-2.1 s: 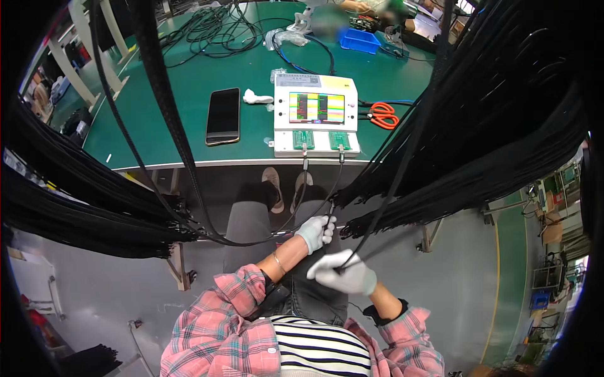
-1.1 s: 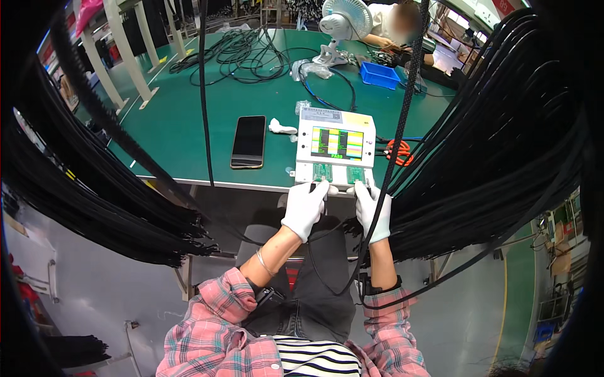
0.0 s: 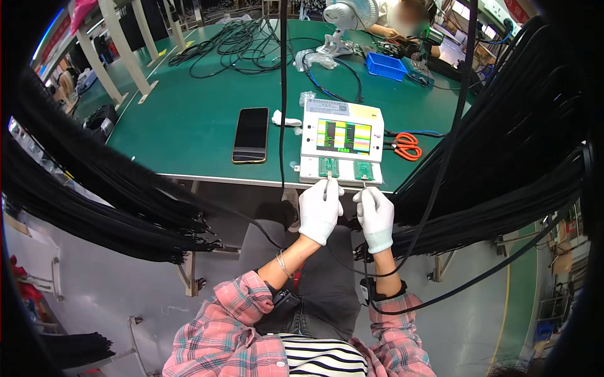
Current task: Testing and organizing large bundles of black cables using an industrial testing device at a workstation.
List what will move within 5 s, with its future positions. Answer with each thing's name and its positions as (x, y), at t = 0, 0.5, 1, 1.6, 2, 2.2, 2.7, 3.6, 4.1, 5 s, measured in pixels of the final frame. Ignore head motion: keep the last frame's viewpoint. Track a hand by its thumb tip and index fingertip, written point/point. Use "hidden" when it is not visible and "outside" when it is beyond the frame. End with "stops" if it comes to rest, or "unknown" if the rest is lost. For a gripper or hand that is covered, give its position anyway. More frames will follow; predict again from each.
black braided cable: (453, 137) (440, 135) (449, 139) (144, 120) (166, 60) (166, 60) (166, 60) (166, 60) (166, 60) (121, 138)
black braided cable: hidden hidden hidden hidden hidden outside (413, 151) (406, 139) (280, 299) (323, 119)
left hand: (335, 180)/(340, 194) (319, 184)/(335, 197) (346, 255)/(346, 261) (289, 210)/(291, 186) (329, 210)/(325, 179) (369, 184)/(368, 146) (340, 238)/(352, 248) (349, 266)/(351, 234) (351, 237)/(355, 239) (331, 190)/(337, 201)
right hand: (365, 191)/(356, 200) (363, 187)/(358, 195) (364, 188)/(361, 196) (449, 195)/(455, 182) unknown

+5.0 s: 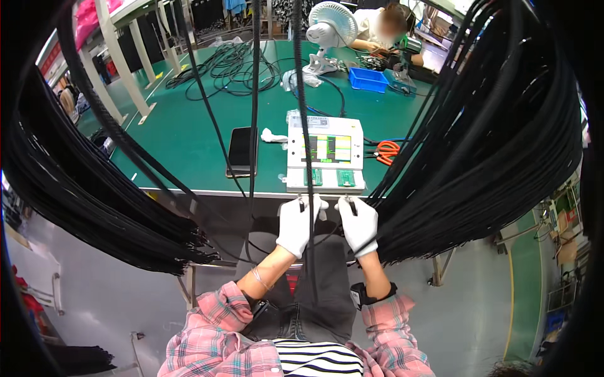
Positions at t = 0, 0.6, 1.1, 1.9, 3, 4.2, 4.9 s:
black braided cable: (127, 151) (137, 141) (137, 141) (137, 141) hidden hidden hidden
black braided cable: (306, 132) (302, 135) (295, 139) (366, 209) (136, 142) stops
black braided cable: hidden hidden hidden hidden (511, 30) (268, 158) (269, 148)
left hand: (318, 198)/(325, 208) (319, 196)/(329, 202) (311, 184)/(325, 196) (351, 301)/(360, 295) (358, 208)/(364, 178) (326, 245)/(336, 227) (321, 193)/(326, 204)
right hand: (343, 200)/(342, 204) (353, 198)/(344, 204) (346, 196)/(348, 193) (357, 191)/(364, 191) (462, 47)/(471, 11) (369, 222)/(358, 225) (344, 207)/(347, 209)

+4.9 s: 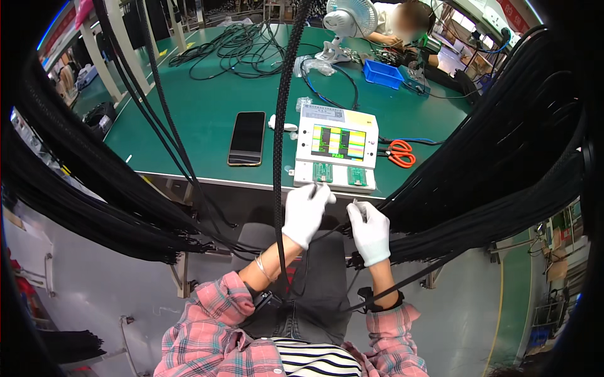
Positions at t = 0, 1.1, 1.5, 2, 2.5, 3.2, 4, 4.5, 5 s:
black braided cable: (278, 137) (242, 145) (220, 144) (200, 141) (213, 148) (202, 134) (142, 128) (103, 149) (103, 149)
left hand: (329, 189)/(334, 202) (323, 188)/(338, 198) (322, 186)/(340, 192) (314, 184)/(335, 194) (340, 223)/(339, 226) (321, 250)/(327, 261) (188, 176)/(197, 154) (369, 190)/(368, 153) (337, 244)/(349, 255)
right hand: (352, 206)/(354, 208) (360, 209)/(354, 210) (371, 206)/(351, 217) (373, 200)/(344, 200) (348, 219)/(343, 210) (363, 194)/(366, 198) (493, 184)/(524, 165) unknown

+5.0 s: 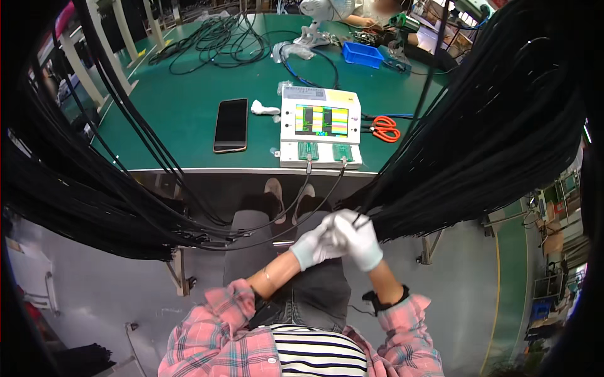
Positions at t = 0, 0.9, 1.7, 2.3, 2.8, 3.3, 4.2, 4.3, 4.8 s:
black braided cable: (413, 123) (354, 121) (371, 108) (337, 116) (295, 121) (300, 121) (145, 162) stops
black braided cable: hidden hidden hidden hidden hidden hidden (430, 142) (394, 164) (375, 201)
left hand: (329, 225)/(342, 235) (321, 211)/(326, 201) (314, 174)/(321, 179) (309, 162)/(331, 174) (292, 171)/(318, 185) (359, 266)/(361, 266) (348, 219)/(350, 197) (339, 227)/(344, 217) (336, 242)/(340, 242)
right hand: (338, 220)/(328, 225) (365, 189)/(353, 192) (351, 180)/(356, 170) (346, 180)/(343, 180) (343, 171)/(343, 172) (351, 166)/(355, 169) (397, 123)/(410, 92) (362, 162)/(362, 143) (325, 266)/(310, 258)

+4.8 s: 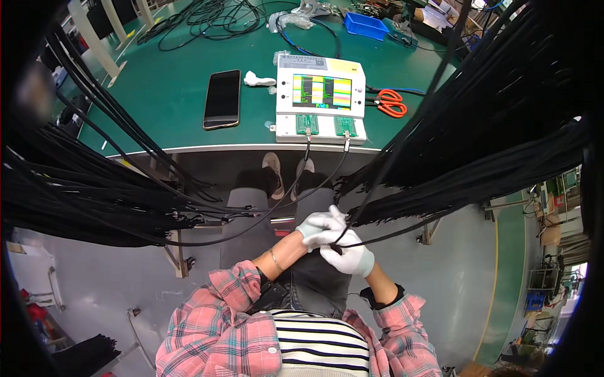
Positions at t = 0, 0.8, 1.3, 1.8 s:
black braided cable: (377, 179) (390, 114) (356, 96) (428, 99)
left hand: (336, 221)/(340, 221) (306, 169)/(301, 163) (318, 162)/(322, 173) (308, 147)/(323, 151)
right hand: (325, 248)/(309, 240) (359, 175)/(349, 180) (342, 157)/(335, 165) (350, 174)/(341, 173)

